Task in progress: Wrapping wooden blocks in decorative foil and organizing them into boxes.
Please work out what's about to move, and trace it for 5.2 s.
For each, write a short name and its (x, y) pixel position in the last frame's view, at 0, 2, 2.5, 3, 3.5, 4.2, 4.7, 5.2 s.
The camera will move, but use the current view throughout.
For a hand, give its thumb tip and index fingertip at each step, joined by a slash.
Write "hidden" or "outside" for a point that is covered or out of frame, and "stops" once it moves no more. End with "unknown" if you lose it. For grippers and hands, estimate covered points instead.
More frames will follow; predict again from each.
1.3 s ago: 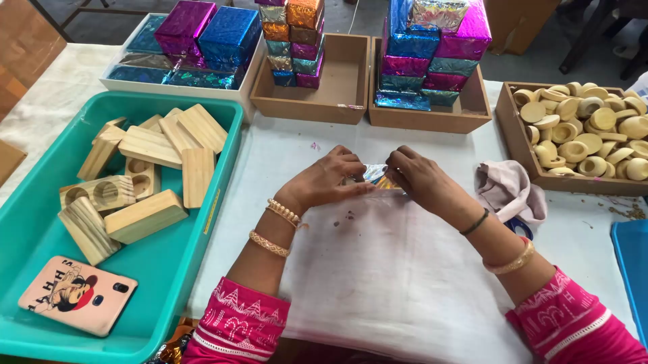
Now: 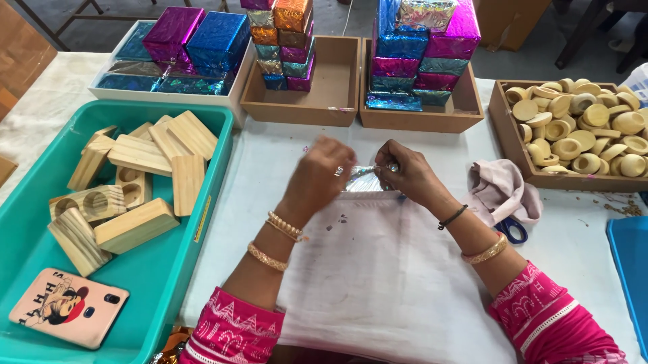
wooden block in silver foil: (364, 181) (392, 189) (391, 190) (391, 189) (392, 189) (389, 190) stops
left hand: (350, 163)/(350, 161) (368, 201)/(374, 186) (368, 200)/(375, 185) (367, 200)/(369, 191) (368, 197)/(371, 190) (365, 199)/(367, 191) (364, 201)/(369, 188) (368, 194)/(372, 186)

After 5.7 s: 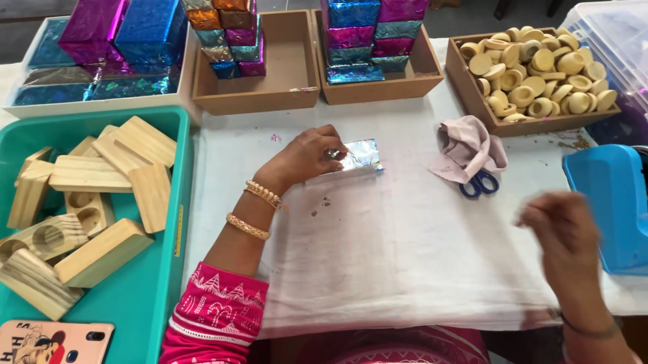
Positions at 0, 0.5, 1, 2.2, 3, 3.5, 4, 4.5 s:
wooden block in silver foil: (354, 158) (349, 160) (350, 159) (349, 156) (348, 158) (349, 143) (341, 111) (338, 132)
left hand: (341, 168)/(343, 155) (340, 166)/(343, 152) (341, 166)/(344, 151) (341, 166)/(342, 144) (340, 142)/(336, 132) (347, 167)/(337, 139) (351, 139)/(322, 105) (341, 127)/(332, 111)
right hand: (528, 212)/(538, 212) (352, 148)/(357, 143) (351, 146)/(356, 145) (350, 148)/(356, 134) (376, 107)/(374, 116) (376, 103)/(381, 114) (349, 122)/(347, 79) (347, 138)/(344, 106)

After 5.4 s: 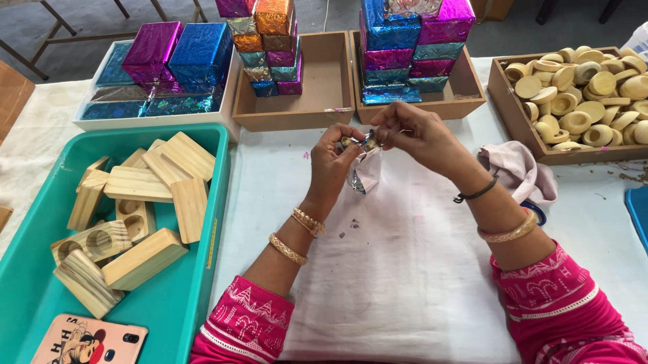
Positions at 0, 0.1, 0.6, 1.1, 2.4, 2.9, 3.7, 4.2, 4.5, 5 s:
left hand: (361, 145)/(362, 139) (360, 145)/(361, 139) (361, 145)/(364, 140) (362, 145)/(360, 131) (371, 147)/(363, 135) (369, 147)/(362, 130) (381, 156)/(368, 126) (374, 151)/(364, 131) stops
right hand: (379, 137)/(378, 129) (385, 134)/(377, 124) (375, 151)/(368, 126) (379, 140)/(378, 119) (377, 156)/(380, 140) (377, 151)/(378, 143) (377, 153)/(377, 144) (380, 148)/(376, 140) (382, 140)/(381, 134) (381, 144)/(376, 135)

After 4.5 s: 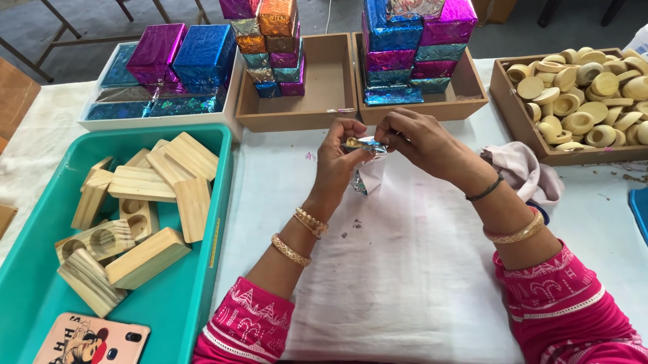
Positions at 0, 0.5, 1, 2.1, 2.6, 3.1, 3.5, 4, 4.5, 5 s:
left hand: (373, 150)/(363, 130) (374, 150)/(366, 130) (373, 151)/(365, 130) (373, 152)/(370, 147) (373, 155)/(368, 133) (367, 160)/(347, 145) (362, 149)/(357, 146) (364, 157)/(364, 150) (361, 166)/(370, 149) (361, 167)/(373, 150)
right hand: (383, 141)/(383, 135) (383, 145)/(378, 136) (383, 145)/(380, 135) (384, 150)/(382, 142) (379, 155)/(381, 145) (375, 155)/(370, 144) (377, 156)/(369, 148) (377, 154)/(375, 144) (375, 152)/(366, 136) (376, 150)/(379, 140)

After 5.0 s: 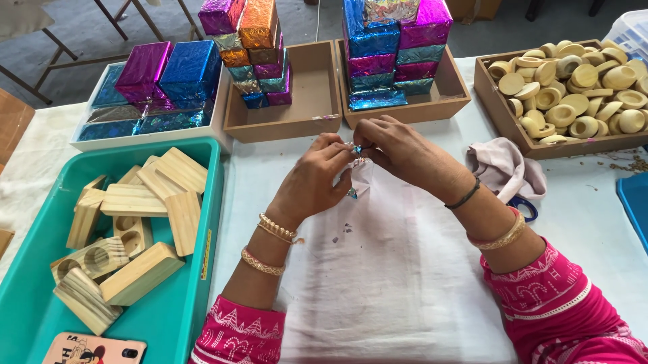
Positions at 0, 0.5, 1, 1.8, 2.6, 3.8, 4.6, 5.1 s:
left hand: (348, 172)/(357, 154) (364, 165)/(361, 153) (357, 160)/(364, 148) (365, 154)/(361, 148) (359, 151)/(365, 143) (361, 156)/(367, 148) stops
right hand: (360, 154)/(362, 144) (361, 151)/(366, 137) (361, 156)/(366, 135) (366, 151)/(362, 137) (366, 147)/(370, 122) outside outside outside

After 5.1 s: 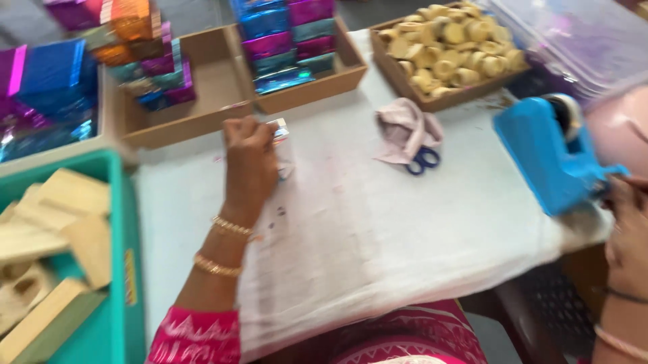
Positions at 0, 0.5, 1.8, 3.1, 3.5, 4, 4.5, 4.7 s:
wooden block in silver foil: (280, 148) (277, 149) (279, 144) (272, 142) (269, 145) (264, 159) stops
left hand: (270, 137)/(275, 130) (271, 138)/(272, 131) (272, 138)/(271, 134) (275, 140)/(259, 125) (270, 141)/(257, 123) (250, 147)/(234, 117) (264, 149)/(255, 135) (263, 149)/(256, 136)
right hand: (611, 190)/(624, 191) (580, 229)/(580, 228) (277, 125)/(282, 127) (281, 112)/(281, 121) (270, 139)/(261, 119) (268, 143)/(258, 137) (266, 143)/(260, 137) (269, 139)/(257, 125)

